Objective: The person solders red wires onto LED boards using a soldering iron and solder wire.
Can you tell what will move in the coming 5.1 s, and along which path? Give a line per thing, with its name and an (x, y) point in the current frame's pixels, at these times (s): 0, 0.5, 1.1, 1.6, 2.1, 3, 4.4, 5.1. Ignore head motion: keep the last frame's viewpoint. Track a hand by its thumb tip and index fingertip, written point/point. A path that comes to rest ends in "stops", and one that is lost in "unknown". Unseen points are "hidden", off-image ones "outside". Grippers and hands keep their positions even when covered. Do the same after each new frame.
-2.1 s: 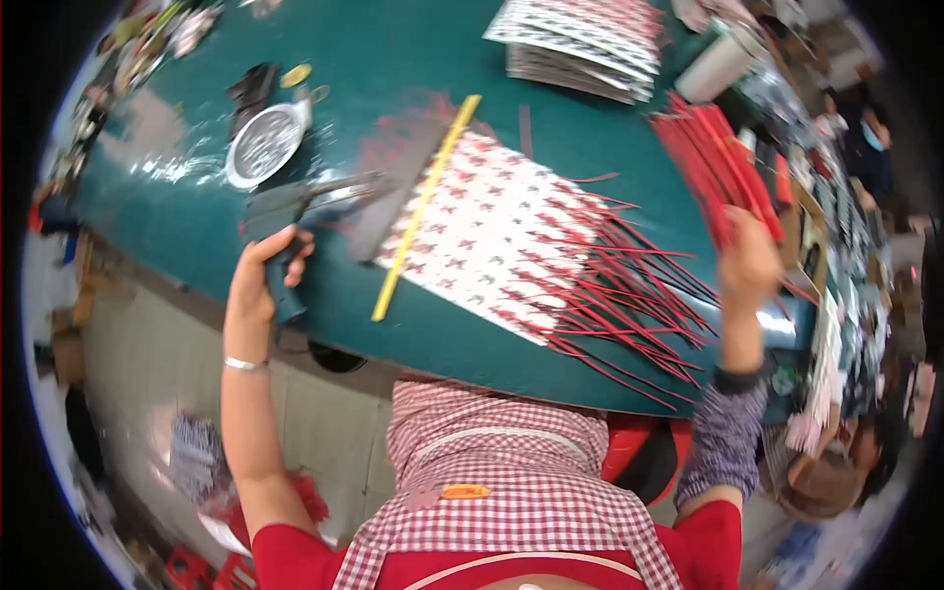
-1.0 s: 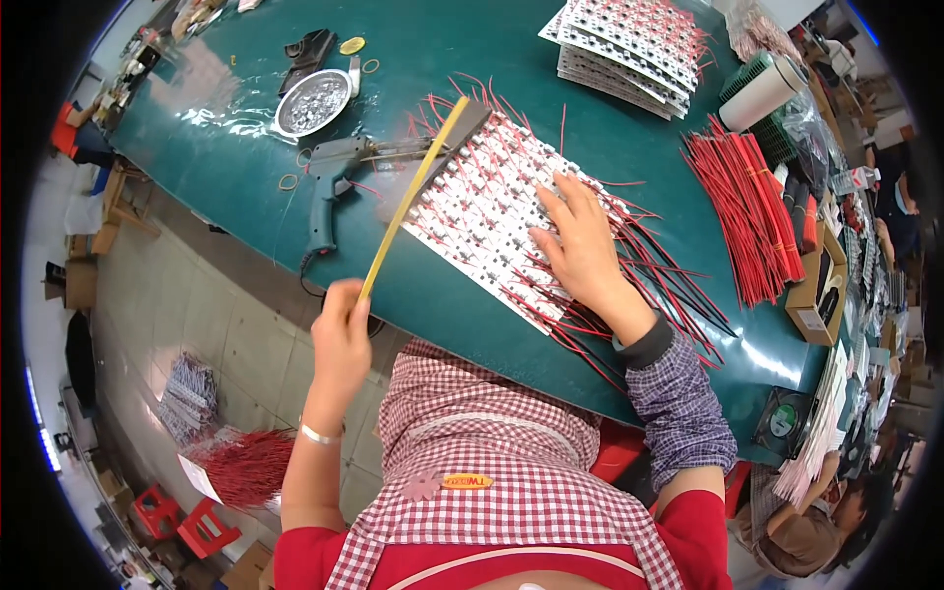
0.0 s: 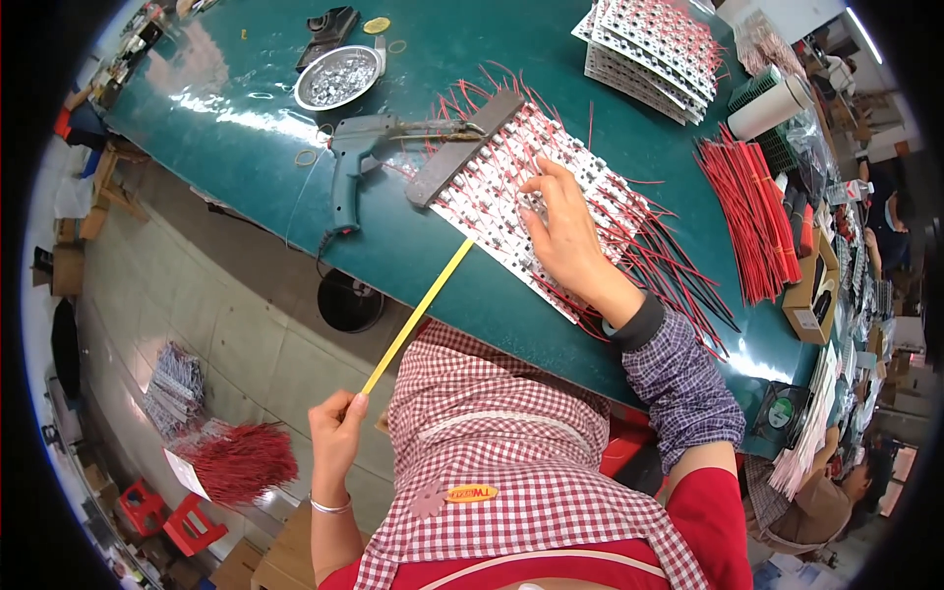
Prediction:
long yellow strip: (417, 316) (419, 308) (450, 273) (492, 224) (510, 201) (534, 194) (564, 200) (517, 177)
left hand: (363, 392)/(360, 411) (363, 384)/(358, 405) (393, 355)/(388, 371) (435, 297)/(432, 295) (454, 268)/(452, 264) (481, 262)/(481, 250) (481, 316)/(511, 262) (468, 283)/(472, 246)
right hand: (528, 214)/(528, 189) (527, 215)/(528, 191) (559, 198)/(552, 177) (587, 188)/(585, 172) (585, 189)/(582, 176) (605, 150)/(589, 132) (608, 170)/(603, 162) (570, 187)/(569, 180)

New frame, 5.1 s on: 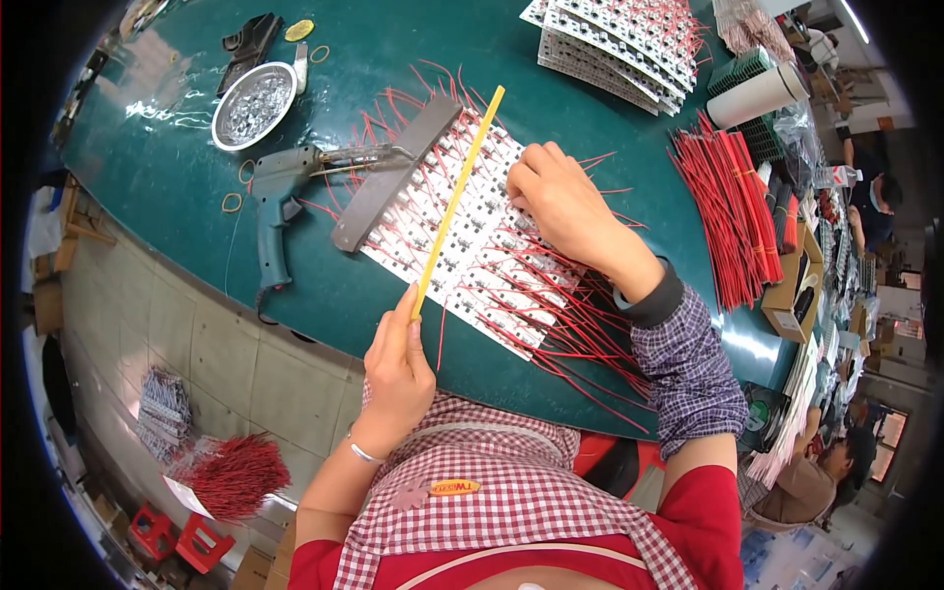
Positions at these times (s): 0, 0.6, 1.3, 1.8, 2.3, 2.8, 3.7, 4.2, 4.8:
teal soldering gun: (282, 173) (282, 173) (282, 173) (282, 173) (282, 173) (278, 179) (204, 175) (50, 312) (52, 322)
long yellow strip: (454, 201) (504, 221) (512, 212) (504, 224) (187, 177) (187, 167) stops
left hand: (411, 322)/(410, 282) (434, 330)/(451, 284) (434, 339)/(456, 284) (425, 331)/(446, 287) (188, 247)/(179, 224) (276, 234)/(248, 214) (222, 245)/(235, 197) (71, 314)/(52, 287) (80, 313)/(78, 277)
right hand: (520, 199)/(519, 193) (555, 245)/(545, 232) (584, 190)/(549, 156) (564, 224)/(548, 179) (471, 336)/(452, 289) (486, 341)/(465, 303) (671, 208)/(695, 172) (682, 180)/(683, 174) (691, 180)/(693, 164)

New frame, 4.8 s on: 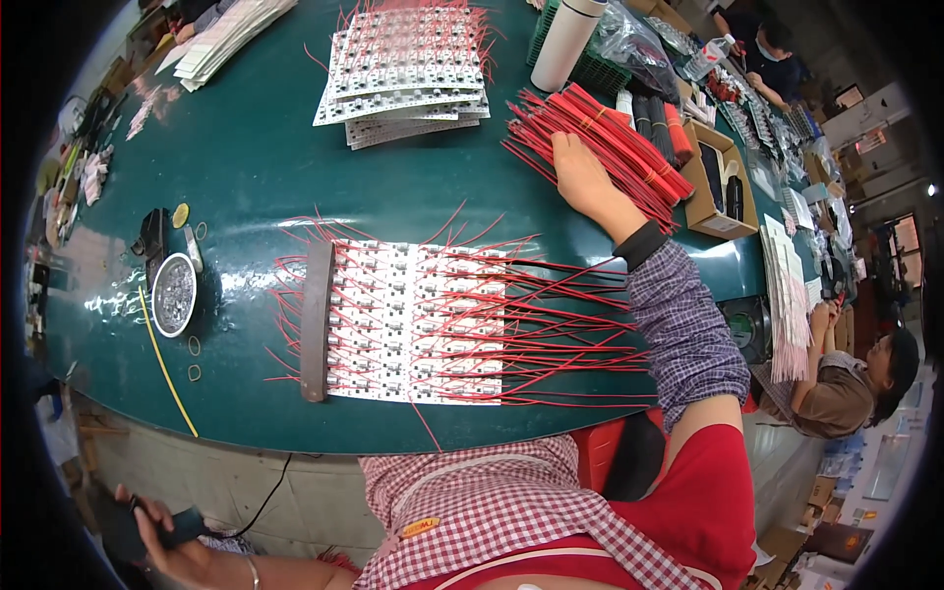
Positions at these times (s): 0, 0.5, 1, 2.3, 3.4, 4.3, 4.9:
teal soldering gun: (118, 524) (145, 469) (215, 418) (352, 342) (366, 337) stops
handful of red wires: (578, 167) (595, 110) (545, 193) (511, 239) stops
left hand: (136, 509)/(121, 484) (174, 471)/(153, 443) (254, 437)/(228, 399) (376, 369)/(361, 352) (375, 364)/(368, 353) (372, 367)/(365, 356) (374, 359)/(366, 352)
right hand: (562, 160)/(556, 145) (514, 162)/(513, 151) (460, 209)/(450, 199) (450, 275)/(431, 256) stops

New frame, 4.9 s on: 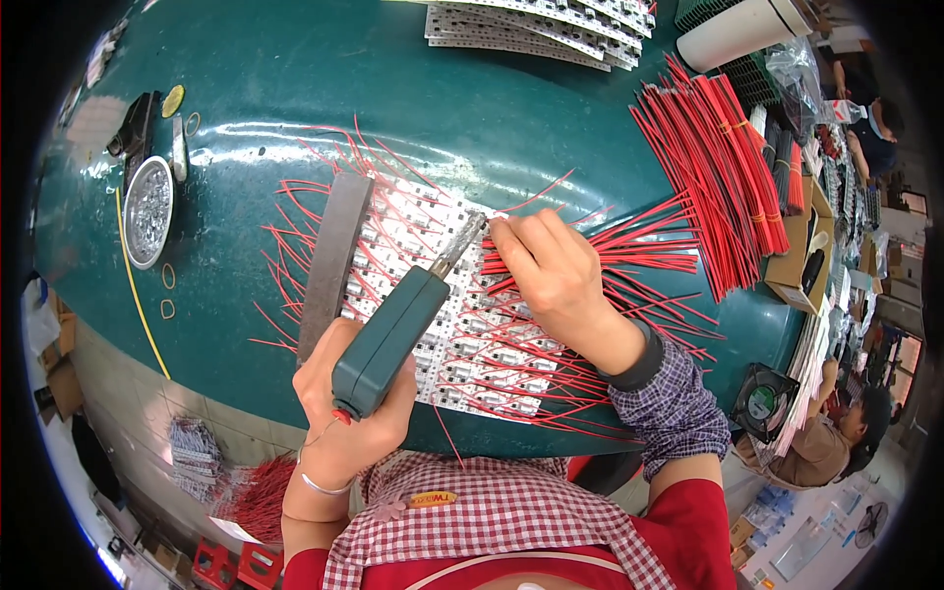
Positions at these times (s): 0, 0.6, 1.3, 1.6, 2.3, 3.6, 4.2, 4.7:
teal soldering gun: (398, 327) (392, 333) (410, 333) (398, 334) (403, 328) (289, 323) (366, 365) (379, 367)
handful of red wires: (611, 246) (610, 247) (611, 246) (611, 246) (604, 255) (624, 273) (605, 271) (604, 272)
left hand: (401, 356)/(393, 350) (392, 362)/(389, 352) (403, 372)/(389, 364) (398, 367)/(393, 363) (400, 358)/(387, 360) (338, 385)/(306, 311) (402, 395)/(385, 376) (406, 398)/(392, 371)

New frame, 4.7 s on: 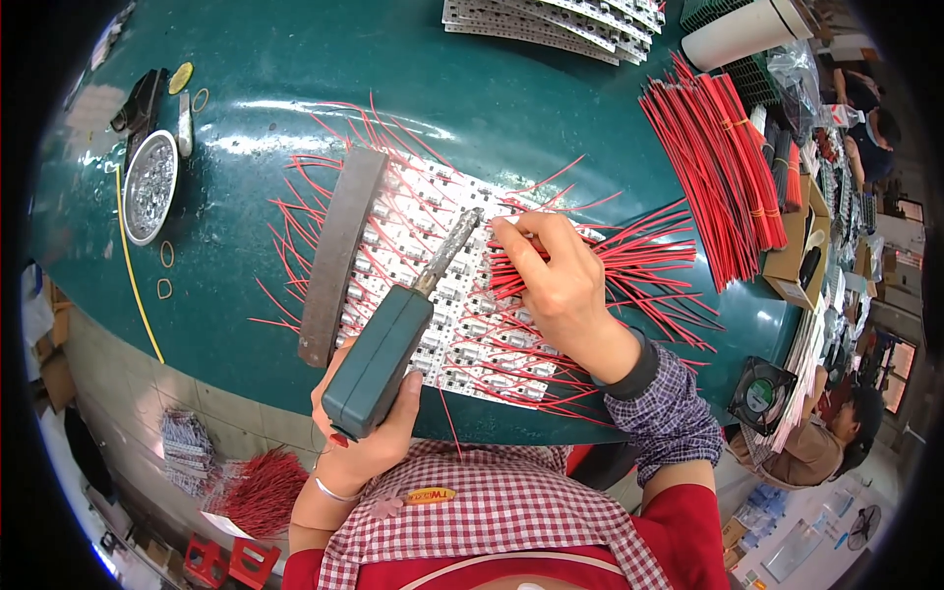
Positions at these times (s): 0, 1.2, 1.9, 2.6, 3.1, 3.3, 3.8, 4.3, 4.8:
teal soldering gun: (383, 348) (404, 347) (402, 353) (414, 355) (368, 370) (374, 374) (394, 372) stops
handful of red wires: (612, 255) (614, 252) (612, 252) (625, 262) (636, 271) (615, 276) (608, 268) stops
left hand: (410, 381)/(398, 353) (412, 375)/(402, 358) (415, 385)/(408, 362) (418, 393)/(413, 375) (406, 406)/(396, 390) (408, 401)/(399, 387) stops

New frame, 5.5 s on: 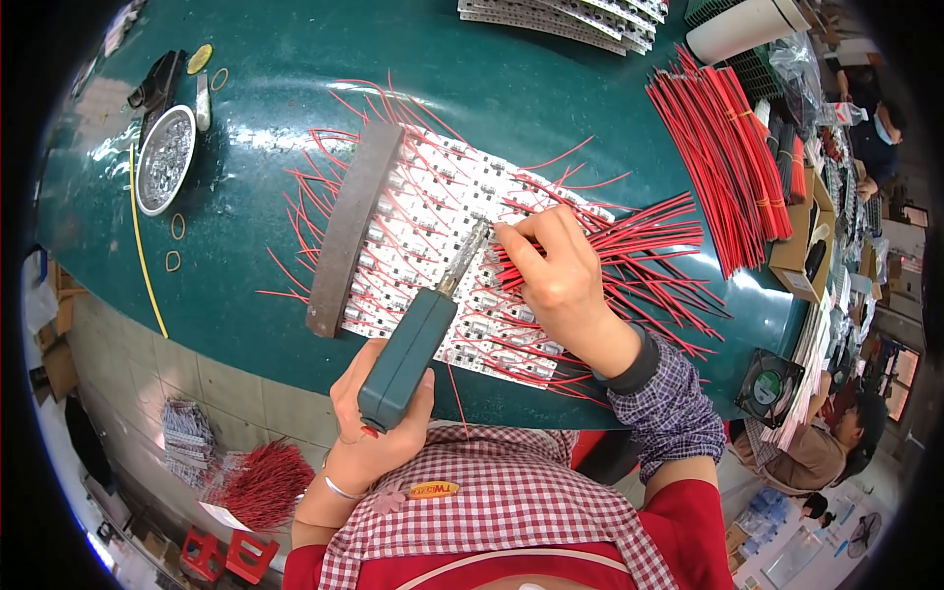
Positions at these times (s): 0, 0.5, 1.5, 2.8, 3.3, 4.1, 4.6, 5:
teal soldering gun: (411, 347) (405, 353) (430, 359) (378, 381) (398, 376) (409, 373) (395, 380) (407, 377)
handful of red wires: (609, 240) (609, 243) (608, 245) (607, 291) (607, 288) (605, 283) stops
left hand: (421, 379)/(415, 363) (421, 384)/(415, 365) (432, 395)/(426, 376) (405, 400)/(393, 378) (417, 399)/(408, 379) (418, 400)/(410, 386) (414, 405)/(407, 387) (421, 407)/(413, 394)
right hand: (517, 256)/(506, 229) (516, 260)/(505, 230) (516, 258)/(502, 228) (526, 277)/(494, 233) (517, 278)/(501, 250) (526, 279)/(497, 251) (523, 280)/(496, 252) (516, 282)/(492, 252)

